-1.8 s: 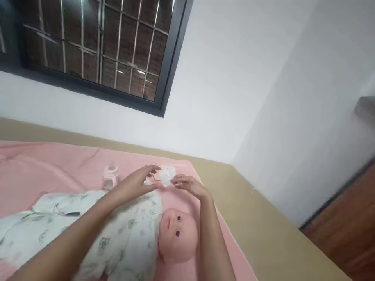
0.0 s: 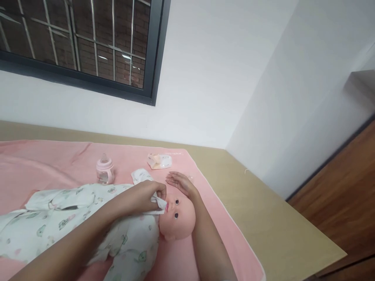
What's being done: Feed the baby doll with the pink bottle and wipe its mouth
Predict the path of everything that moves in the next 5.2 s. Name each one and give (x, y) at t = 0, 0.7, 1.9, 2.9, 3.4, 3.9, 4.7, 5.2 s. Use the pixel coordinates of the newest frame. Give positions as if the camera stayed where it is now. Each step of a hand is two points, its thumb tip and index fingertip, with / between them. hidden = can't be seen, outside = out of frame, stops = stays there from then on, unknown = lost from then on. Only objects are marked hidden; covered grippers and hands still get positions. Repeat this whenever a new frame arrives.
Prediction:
white wipe: (158, 204) (163, 195) (166, 199) (162, 204) stops
left hand: (156, 206)/(159, 204) (159, 197)/(164, 199) (166, 201)/(168, 203) (160, 206)/(163, 206) (155, 207)/(159, 209) stops

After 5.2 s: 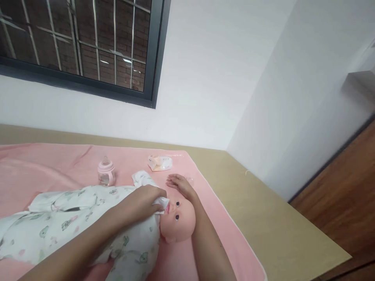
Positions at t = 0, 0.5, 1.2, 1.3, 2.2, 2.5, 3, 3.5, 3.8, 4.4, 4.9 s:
white wipe: (162, 205) (162, 205) (162, 204) (161, 204) (164, 197) (165, 197) (160, 188) (153, 182) (152, 182) (153, 190) (156, 198)
left hand: (157, 207)/(158, 209) (157, 207)/(157, 209) (157, 206)/(156, 209) (156, 205)/(157, 209) (159, 198)/(161, 202) (159, 198)/(164, 199) (158, 191)/(163, 188) (156, 185)/(159, 171) (154, 188)/(159, 172) (153, 194)/(152, 193) (157, 203)/(151, 203)
right hand: (170, 178)/(169, 177) (170, 178)/(169, 177) (170, 178)/(169, 177) (170, 178)/(169, 177) (170, 178)/(169, 177) (170, 178)/(169, 177) (171, 177)/(170, 175) (170, 184)/(160, 185) (162, 185)/(151, 184) (165, 177)/(157, 175) (172, 179)/(171, 179)

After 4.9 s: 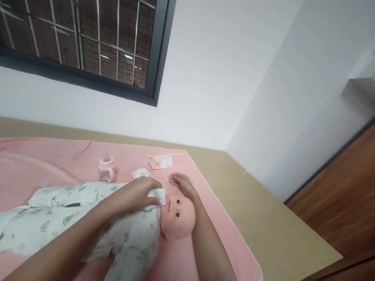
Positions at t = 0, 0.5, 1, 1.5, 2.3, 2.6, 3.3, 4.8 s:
white wipe: (157, 196) (163, 204) (162, 199) (162, 197) (165, 196) (166, 196) (166, 196) (168, 199)
left hand: (158, 200)/(152, 201) (156, 207)/(153, 207) (156, 203)/(154, 204) (157, 200)/(154, 202) (159, 201)/(156, 202) (162, 200)/(158, 202) (162, 201)/(158, 203) (163, 203)/(158, 206)

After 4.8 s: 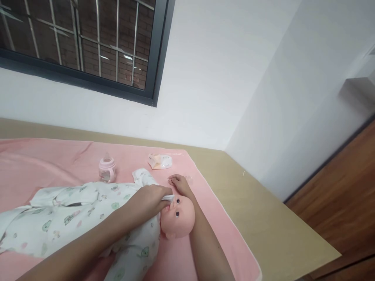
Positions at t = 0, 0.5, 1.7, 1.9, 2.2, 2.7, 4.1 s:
white wipe: (168, 198) (168, 200) (147, 177) (144, 175) (145, 171) (165, 162) (164, 166)
clear bottle cap: (189, 179) (189, 179) hidden hidden hidden hidden (194, 171)
left hand: (163, 203)/(159, 205) (162, 204)/(160, 206) (152, 183)/(155, 158) (151, 181)/(152, 157) (137, 180)/(143, 159) (94, 151)/(96, 144) (108, 165)/(110, 154)
right hand: (172, 180)/(170, 179) (171, 180)/(169, 180) (160, 178)/(152, 178) (151, 184)/(142, 185) (158, 175)/(151, 167) (169, 171)/(169, 162) (187, 173)/(193, 166)

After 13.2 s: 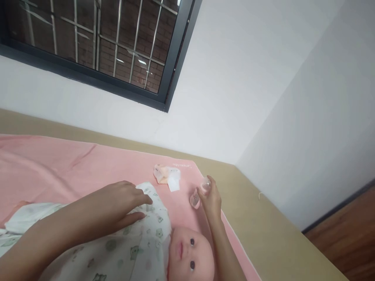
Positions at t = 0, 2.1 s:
pink baby bottle: (200, 194) (110, 184)
clear bottle cap: (206, 184) (197, 201)
left hand: (145, 213)/(151, 209) (107, 184)/(110, 173)
right hand: (200, 188)/(208, 177) (190, 205)/(197, 190)

